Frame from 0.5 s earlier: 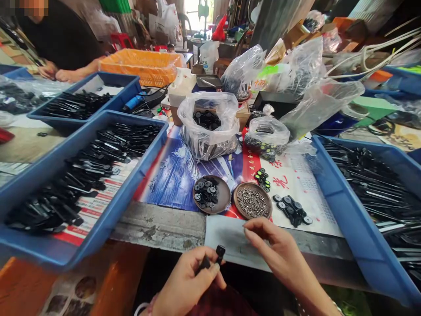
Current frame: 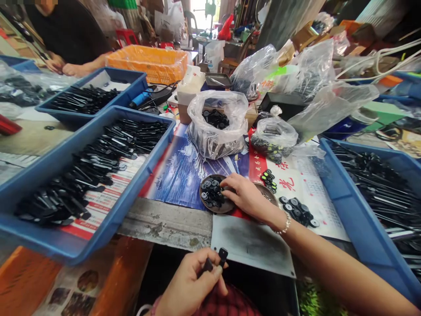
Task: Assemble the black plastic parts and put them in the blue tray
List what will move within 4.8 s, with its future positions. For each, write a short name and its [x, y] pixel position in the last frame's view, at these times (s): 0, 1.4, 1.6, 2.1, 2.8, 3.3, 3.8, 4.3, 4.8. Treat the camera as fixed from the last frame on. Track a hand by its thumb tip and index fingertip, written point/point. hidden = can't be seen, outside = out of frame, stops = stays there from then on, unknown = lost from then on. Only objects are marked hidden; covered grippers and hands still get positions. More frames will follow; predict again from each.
black plastic compass leg: [222, 258] [216, 267] [216, 268] [220, 267] hidden hidden hidden hidden hidden
small round washer disc: hidden [222, 257] [226, 262] [226, 264] [228, 268] [234, 279] [231, 269] [217, 260] [218, 261]
left hand: [224, 262]/[222, 270] [224, 270]/[221, 274] [226, 273]/[224, 279] [225, 262]/[219, 268] [233, 267]/[229, 274] [237, 275]/[228, 282] [236, 267]/[231, 276] [224, 258]/[217, 269] [224, 259]/[217, 269]
right hand: [224, 191]/[221, 190] [224, 254]/[227, 261] [228, 257]/[229, 264] [229, 259]/[230, 266] [232, 268]/[225, 264] [240, 283]/[225, 275] [268, 236]/[259, 230] [302, 200]/[298, 199] [281, 199]/[285, 199]

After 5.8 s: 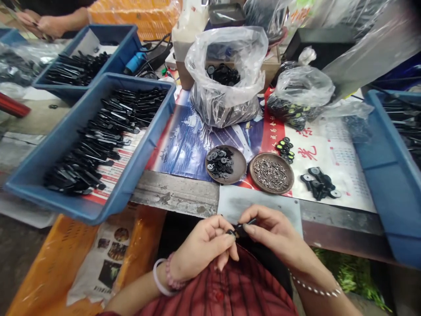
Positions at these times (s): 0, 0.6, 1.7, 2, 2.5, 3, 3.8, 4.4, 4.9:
black compass head with stem: [244, 226] [245, 228] [241, 230] [239, 233] [238, 229] [230, 220] [233, 215] [232, 213] [237, 216]
small metal screw: hidden hidden hidden hidden hidden hidden [273, 172] [234, 222] hidden
left hand: [236, 234]/[231, 237] [239, 240]/[234, 240] [245, 238]/[240, 217] [244, 236]/[238, 218] [243, 233]/[237, 214] [231, 225]/[232, 216] [235, 220]/[234, 216] [231, 222]/[236, 210] [227, 228]/[236, 212]
right hand: [242, 224]/[240, 225] [248, 218]/[243, 221] [246, 215]/[239, 225] [243, 216]/[237, 227] [246, 216]/[238, 223] [270, 174]/[269, 173] [273, 173]/[273, 176] [238, 221]/[241, 228] [239, 224]/[240, 234]

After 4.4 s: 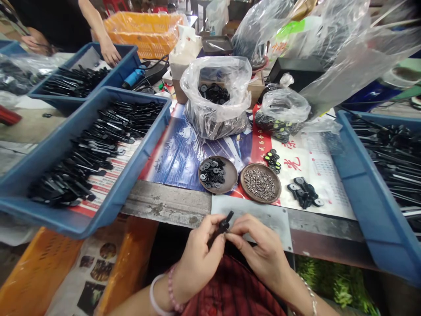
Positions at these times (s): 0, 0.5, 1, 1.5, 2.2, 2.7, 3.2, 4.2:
black compass head with stem: [224, 224] [229, 227] [233, 239] [233, 239] [235, 249] [237, 236] [225, 235] [219, 221]
black cap with green center: hidden hidden hidden hidden hidden hidden [273, 150] [244, 206]
right hand: [229, 232]/[232, 239] [231, 235]/[231, 246] [230, 246]/[230, 236] [238, 240]/[231, 243] [243, 241]/[236, 246] [245, 227]/[246, 232] [274, 149]/[273, 152] [250, 205]/[253, 213]

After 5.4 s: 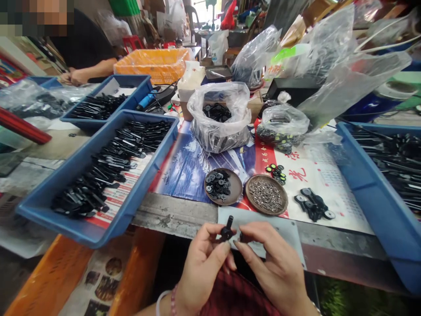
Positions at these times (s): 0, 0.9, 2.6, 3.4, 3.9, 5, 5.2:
black plastic compass leg: hidden hidden hidden hidden hidden [216, 257] [216, 248]
black compass head with stem: [227, 231] [233, 232] [242, 240] [233, 228] [236, 237] [219, 219] [213, 216]
black cap with green center: [237, 239] [233, 239] [241, 244] [232, 233] [233, 240] [220, 221] [214, 219]
left hand: [229, 239]/[228, 233] [227, 246]/[234, 233] [236, 252]/[242, 242] [227, 244]/[232, 236] [227, 252]/[236, 244] [219, 230]/[220, 224] [215, 226]/[214, 220]
right hand: [240, 238]/[237, 233] [235, 241]/[233, 230] [258, 219]/[269, 207] [230, 233]/[230, 246] [230, 239]/[237, 260] [238, 239]/[237, 262] [220, 255]/[231, 271]

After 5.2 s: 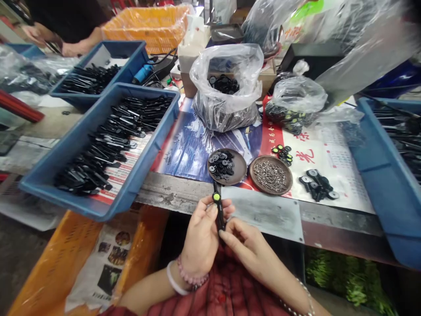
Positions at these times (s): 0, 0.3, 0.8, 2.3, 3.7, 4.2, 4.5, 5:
black plastic compass leg: [222, 221] [219, 220] [222, 224] [228, 243] [214, 244] hidden hidden hidden
black plastic compass leg: [218, 223] [217, 220] [219, 224] [208, 238] [206, 244] [204, 237] [204, 235] [206, 232]
black compass head with stem: [216, 194] [213, 193] [219, 198] [215, 214] [206, 211] [213, 220] stops
black cap with green center: [216, 197] [213, 196] [219, 201] [216, 216] [207, 214] [215, 223] [218, 224] [214, 217]
left hand: [217, 203]/[217, 197] [216, 204]/[215, 198] [224, 215]/[226, 207] [218, 236]/[224, 234] [207, 243]/[215, 225] [212, 234]/[214, 240] [211, 238]/[216, 244] [210, 239]/[216, 245]
right hand: [222, 229]/[232, 243] [216, 233]/[222, 235] [217, 236]/[230, 249] [224, 249]/[241, 263] [211, 249]/[213, 265] [213, 228]/[223, 240] [209, 227]/[221, 239] [209, 228]/[222, 234]

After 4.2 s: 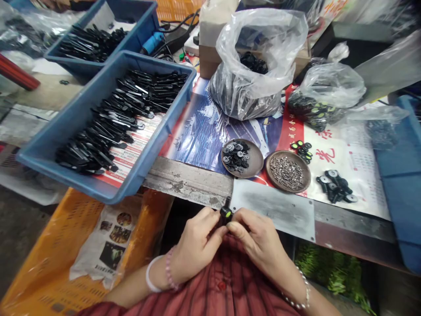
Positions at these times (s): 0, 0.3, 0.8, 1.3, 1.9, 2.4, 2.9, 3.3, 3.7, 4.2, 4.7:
black plastic compass leg: hidden hidden hidden [224, 220] [229, 235] hidden hidden hidden [220, 219] [234, 231] [223, 223]
black plastic compass leg: [216, 227] [217, 225] [218, 222] [219, 219] [212, 241] [214, 225] [214, 223] [215, 220] [216, 219] [209, 226] [218, 222]
black compass head with stem: [226, 212] [229, 212] [227, 212] [223, 199] [220, 206] [224, 207] [229, 212] [225, 209] [217, 196] [217, 212] [222, 205]
black cap with green center: [228, 214] [231, 216] [227, 208] [223, 202] [223, 209] [225, 210] [226, 211] [226, 213] [218, 199] [219, 216] [223, 208]
left hand: [224, 226]/[226, 231] [223, 229]/[228, 235] [222, 229]/[228, 236] [227, 220]/[229, 225] [220, 242]/[234, 218] [225, 223]/[230, 224] [221, 228]/[228, 223] [220, 227]/[226, 230] [223, 217]/[227, 212] [216, 231]/[222, 237] [222, 222]/[225, 233]
right hand: [230, 220]/[235, 232] [225, 219]/[233, 231] [224, 219]/[234, 226] [218, 233]/[229, 251] [227, 241]/[230, 259] [231, 218]/[237, 235] [224, 218]/[232, 231] [221, 218]/[232, 226] [215, 235]/[226, 246] [239, 244]/[257, 255] [218, 234]/[223, 244]

